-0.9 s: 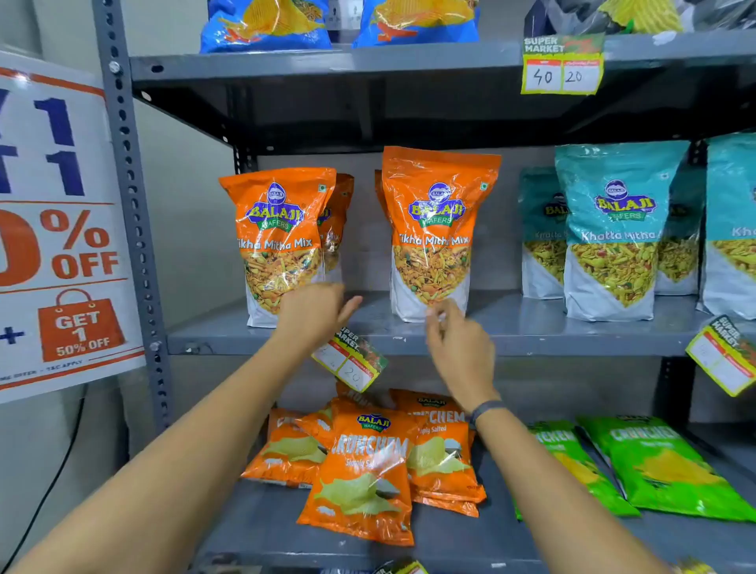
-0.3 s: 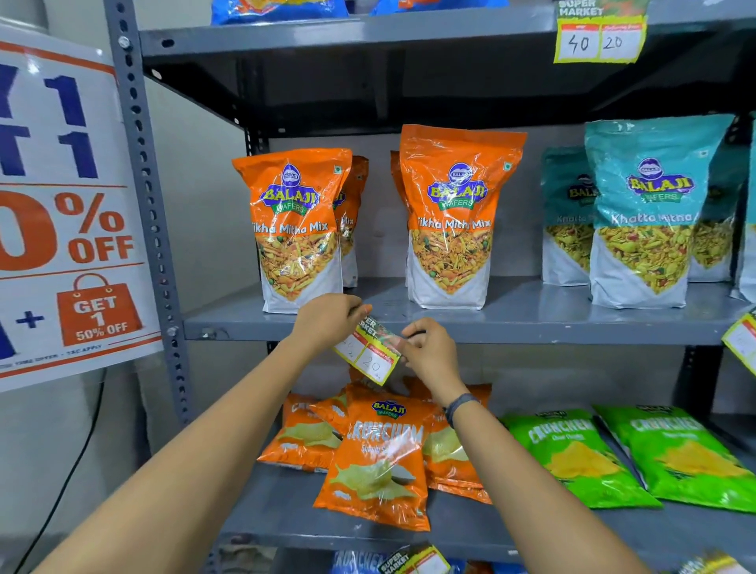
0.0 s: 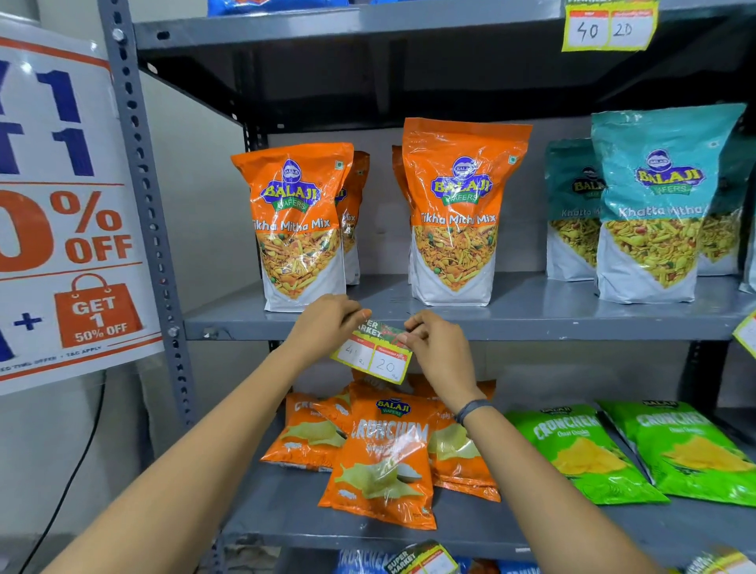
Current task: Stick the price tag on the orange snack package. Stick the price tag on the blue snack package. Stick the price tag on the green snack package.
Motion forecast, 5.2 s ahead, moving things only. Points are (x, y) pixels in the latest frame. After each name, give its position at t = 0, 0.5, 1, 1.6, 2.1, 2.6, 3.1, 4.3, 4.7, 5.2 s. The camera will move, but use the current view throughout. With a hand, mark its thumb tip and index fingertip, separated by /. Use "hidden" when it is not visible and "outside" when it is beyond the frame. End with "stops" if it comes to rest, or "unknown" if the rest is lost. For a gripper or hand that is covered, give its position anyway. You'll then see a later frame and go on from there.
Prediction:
yellow supermarket price tag: (748, 334) (748, 334) (748, 334) (748, 334) (731, 340) outside outside outside stops
yellow supermarket price tag: (721, 563) (721, 563) (721, 563) (721, 563) (721, 563) (721, 563) (721, 563) (721, 563) outside outside
left hand: (367, 310)/(349, 328) (368, 334)/(349, 337) (384, 323)/(343, 333) (523, 314)/(511, 303) outside/(748, 303) outside outside/(755, 333) outside outside outside
right hand: (400, 332)/(407, 331) (393, 335)/(403, 335) (400, 319)/(412, 321) (595, 313)/(595, 316) outside outside outside outside/(744, 535) (713, 546)/(706, 546) outside

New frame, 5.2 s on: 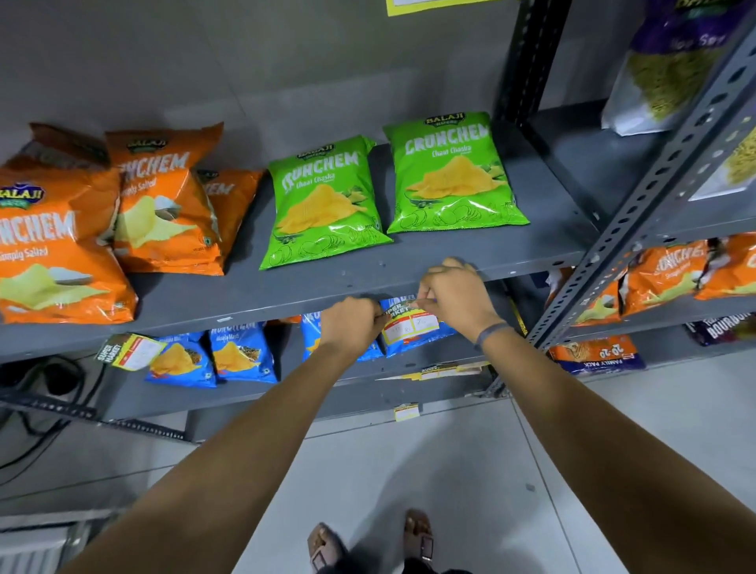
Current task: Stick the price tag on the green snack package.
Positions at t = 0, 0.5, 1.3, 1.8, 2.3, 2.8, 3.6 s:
yellow supermarket price tag: (408, 320) (403, 306) (387, 306) (378, 306) stops
yellow supermarket price tag: (130, 350) (130, 350) (130, 350) (120, 356) (88, 364) (106, 364) (83, 362)
left hand: (387, 311)/(369, 326) (380, 295)/(363, 302) (349, 303)/(330, 316) (115, 383)/(103, 373) (68, 351)/(51, 364) (91, 352)/(78, 358) (89, 337)/(30, 357)
right hand: (420, 300)/(423, 300) (415, 293)/(428, 295) (368, 300)/(367, 287) (114, 347)/(115, 326) (100, 337)/(102, 341) (114, 346)/(131, 347) (101, 339)/(115, 341)

